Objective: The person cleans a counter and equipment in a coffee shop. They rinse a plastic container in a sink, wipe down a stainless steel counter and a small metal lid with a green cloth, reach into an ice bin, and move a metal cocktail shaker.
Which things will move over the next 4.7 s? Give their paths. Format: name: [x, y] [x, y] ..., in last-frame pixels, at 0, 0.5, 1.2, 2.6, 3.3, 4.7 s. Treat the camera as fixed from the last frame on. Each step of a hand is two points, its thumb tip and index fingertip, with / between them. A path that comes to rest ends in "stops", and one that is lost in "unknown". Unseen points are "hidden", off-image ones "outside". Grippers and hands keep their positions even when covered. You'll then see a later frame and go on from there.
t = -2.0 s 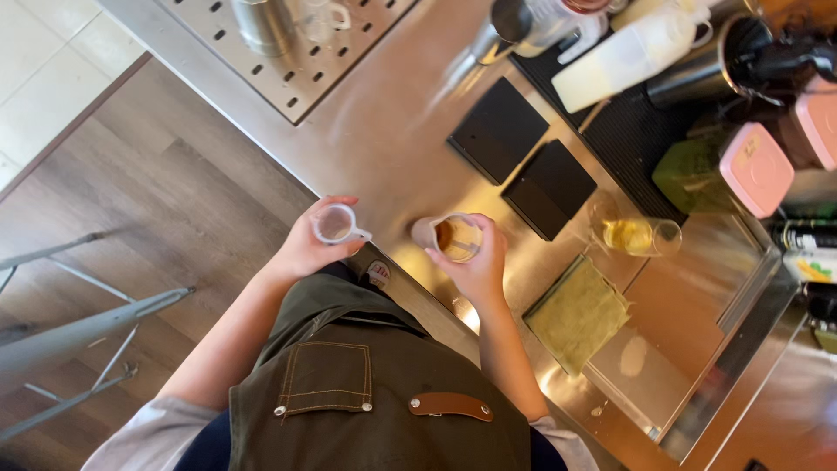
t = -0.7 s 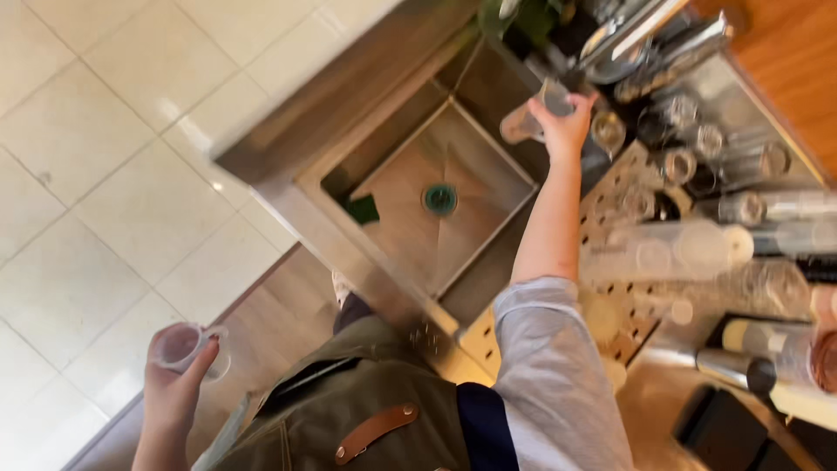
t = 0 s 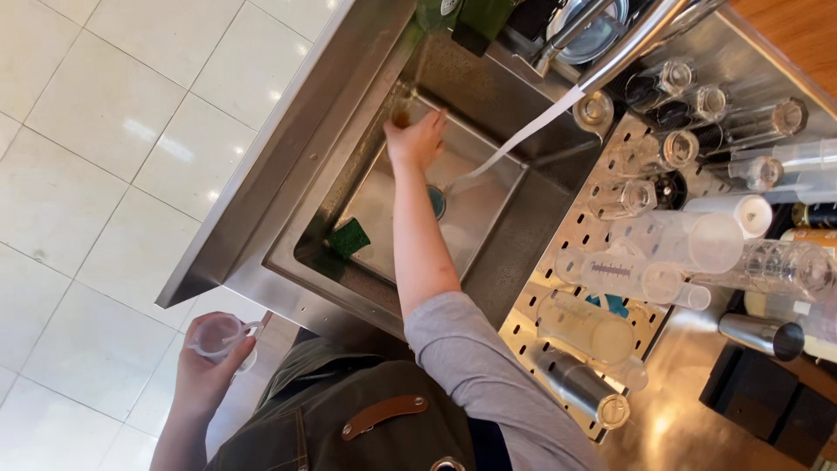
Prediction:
large clear plastic measuring cup: [413, 115] [488, 181] [505, 167] [518, 213] [491, 173] [560, 175]
small clear plastic measuring cup: [217, 336] [244, 312] [250, 310] [258, 301] [258, 292] [272, 298]
left hand: [253, 340]/[234, 323] [277, 328]/[262, 303] [281, 326]/[266, 299] [287, 319]/[273, 293] [287, 310]/[276, 284] [298, 317]/[285, 292]
right hand: [385, 118]/[438, 109] [469, 176]/[506, 173] [491, 171]/[527, 156] [495, 207]/[484, 206] [504, 192]/[510, 184] [527, 198]/[527, 199]

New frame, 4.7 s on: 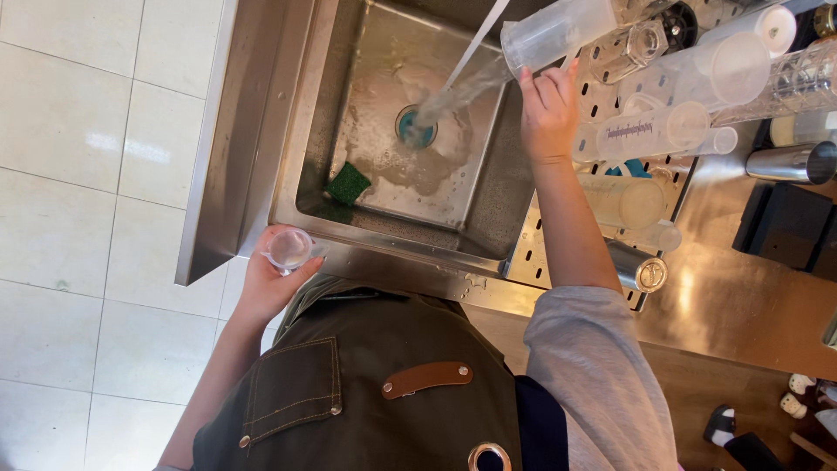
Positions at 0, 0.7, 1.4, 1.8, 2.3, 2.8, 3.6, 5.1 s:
large clear plastic measuring cup: [556, 31] [465, 43] [476, 44] [466, 56] [468, 74] [436, 193] [501, 218] [694, 186]
small clear plastic measuring cup: [289, 249] [288, 248] [290, 245] [289, 246] [288, 250] [306, 235] [353, 223] [486, 88]
left hand: [321, 260]/[300, 240] [320, 258]/[299, 238] [321, 257]/[301, 235] [321, 258]/[300, 237] [320, 260]/[298, 239] [335, 254]/[318, 225] [378, 245]/[366, 213] [369, 261]/[360, 223]
right hand: [524, 71]/[524, 74] [501, 54]/[499, 45] [520, 30]/[514, 40] [513, 45]/[505, 66] [477, 97]/[471, 96] [476, 162]/[451, 162] [536, 213]/[492, 214] [466, 100]/[501, 35]

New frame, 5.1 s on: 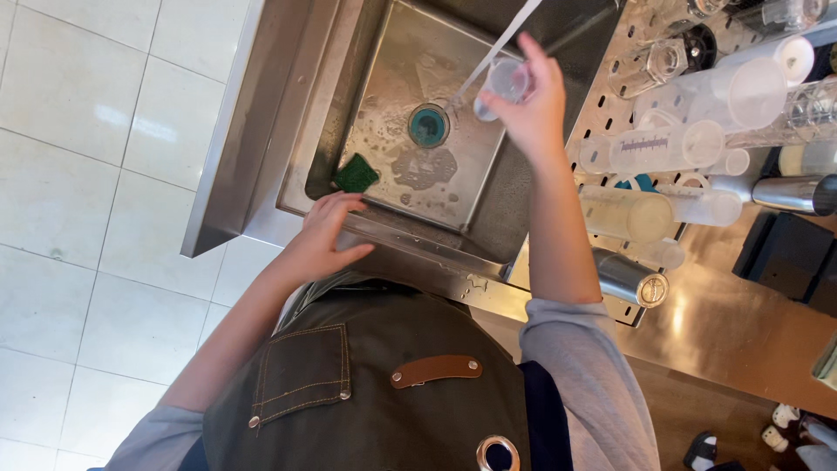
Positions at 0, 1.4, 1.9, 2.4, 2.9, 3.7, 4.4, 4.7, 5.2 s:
small clear plastic measuring cup: [504, 86] [501, 47] [517, 21] [533, 4] [502, 40] [530, 51] [710, 225] [721, 161] hidden
left hand: [371, 248]/[365, 211] [364, 265]/[362, 225] [366, 266]/[363, 227] [365, 266]/[363, 227] [365, 265]/[364, 226] [365, 264]/[363, 226] [379, 261]/[372, 213] [365, 262]/[356, 215] [350, 264]/[342, 224]
right hand: [482, 96]/[524, 34] [527, 26]/[505, 41] [510, 34]/[538, 5] [539, 3]/outside [520, 20]/[530, 15] [564, 17]/[512, 27] [670, 234]/[718, 221] [690, 163]/[748, 148] [671, 170]/[703, 151]

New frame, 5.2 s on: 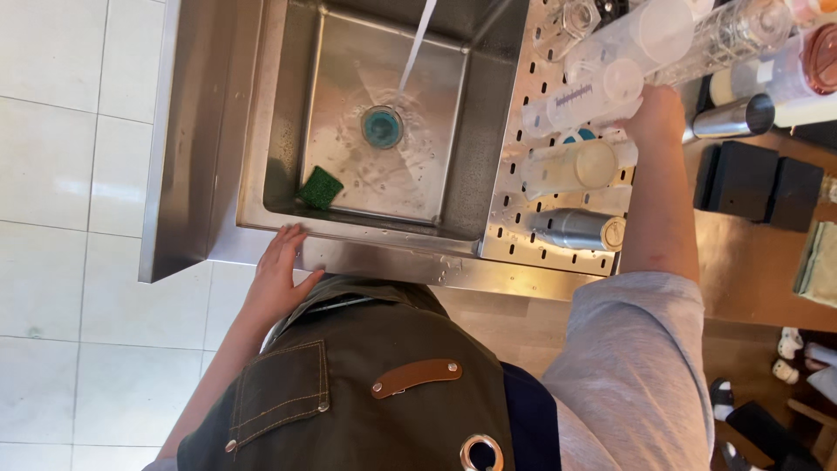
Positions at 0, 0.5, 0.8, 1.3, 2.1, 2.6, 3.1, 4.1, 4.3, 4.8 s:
folded green cloth: [819, 262] [819, 262] [819, 262] [819, 262] [819, 262] [819, 262] [819, 262] [809, 244] [831, 235] outside
left hand: [320, 272]/[305, 235] [318, 265]/[303, 232] [298, 275]/[289, 258] [300, 287]/[297, 276] [350, 271]/[355, 238] [442, 302]/[452, 257] [577, 381]/[572, 357] outside outside outside
right hand: [610, 125]/[634, 101] outside outside outside [385, 266]/[388, 247] [504, 345]/[505, 331] [571, 396]/[569, 379] outside outside outside

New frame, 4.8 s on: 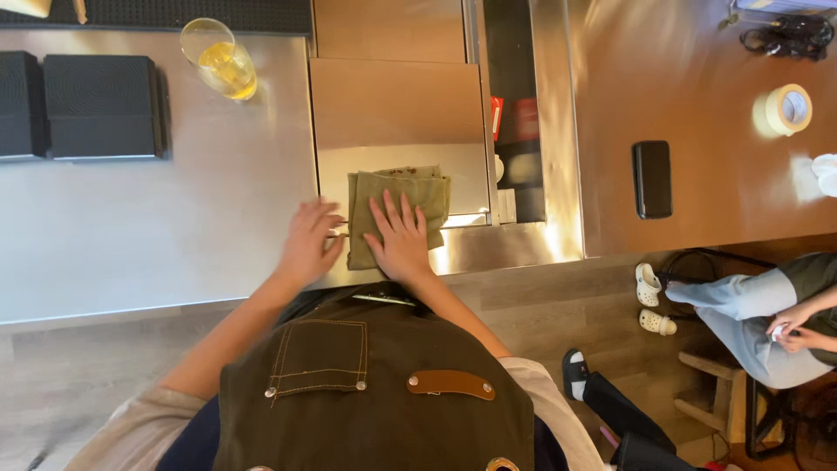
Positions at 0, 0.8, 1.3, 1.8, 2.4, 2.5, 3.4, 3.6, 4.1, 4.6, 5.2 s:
folded green cloth: [398, 216] [485, 236] [303, 232] [82, 263] [13, 235] outside outside outside [48, 250] [149, 239] [252, 226]
left hand: [343, 238]/[345, 221] [307, 233]/[281, 213] [251, 265]/[240, 253] [47, 283]/[38, 249] [17, 243]/outside outside outside outside [105, 266]/[44, 228] [100, 283]/[90, 245] [114, 277]/[85, 244]
right hand: [367, 234]/[370, 200] [453, 250]/[470, 221] [286, 273]/[263, 248] [82, 286]/[56, 285] [209, 250]/[212, 240] [207, 250]/[212, 238] [190, 263]/[204, 251] [188, 259]/[202, 249] [180, 267]/[203, 254] [111, 277]/[103, 238] [233, 257]/[239, 205]

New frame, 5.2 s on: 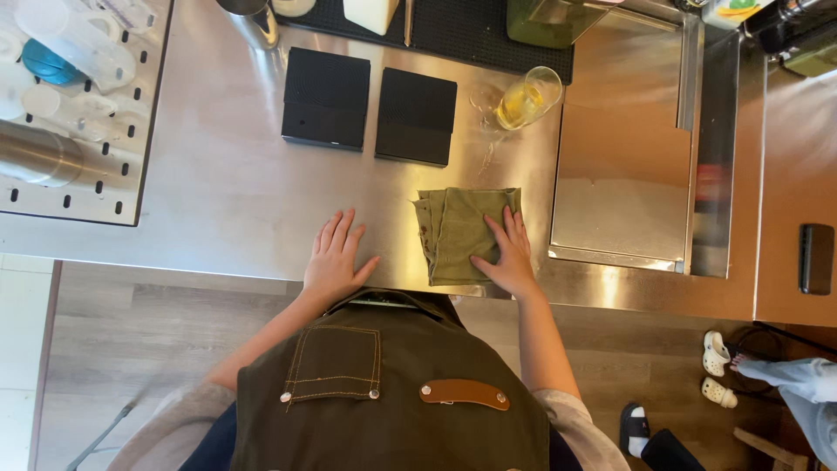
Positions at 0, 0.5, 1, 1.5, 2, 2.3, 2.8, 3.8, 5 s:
folded green cloth: [468, 235] [464, 237] [464, 237] [464, 237] [464, 237] [464, 237] [464, 237] [461, 234] [454, 204]
white plastic squeeze bottle: [371, 13] [371, 13] [371, 13] outside outside outside stops
drinking glass with yellow drink: [528, 99] [528, 99] [528, 99] [528, 99] [528, 99] [528, 99] [527, 98] outside outside
left hand: [379, 259]/[363, 227] [361, 255]/[352, 241] [333, 252]/[312, 236] [334, 252]/[312, 238] [333, 252]/[311, 235] [331, 255]/[310, 233] [329, 253]/[311, 231] [471, 281]/[471, 267] [503, 256]/[481, 220]
right hand: [472, 261]/[485, 217] [424, 118]/[440, 55] outside outside outside [393, 18]/outside [498, 112]/[547, 78] outside outside

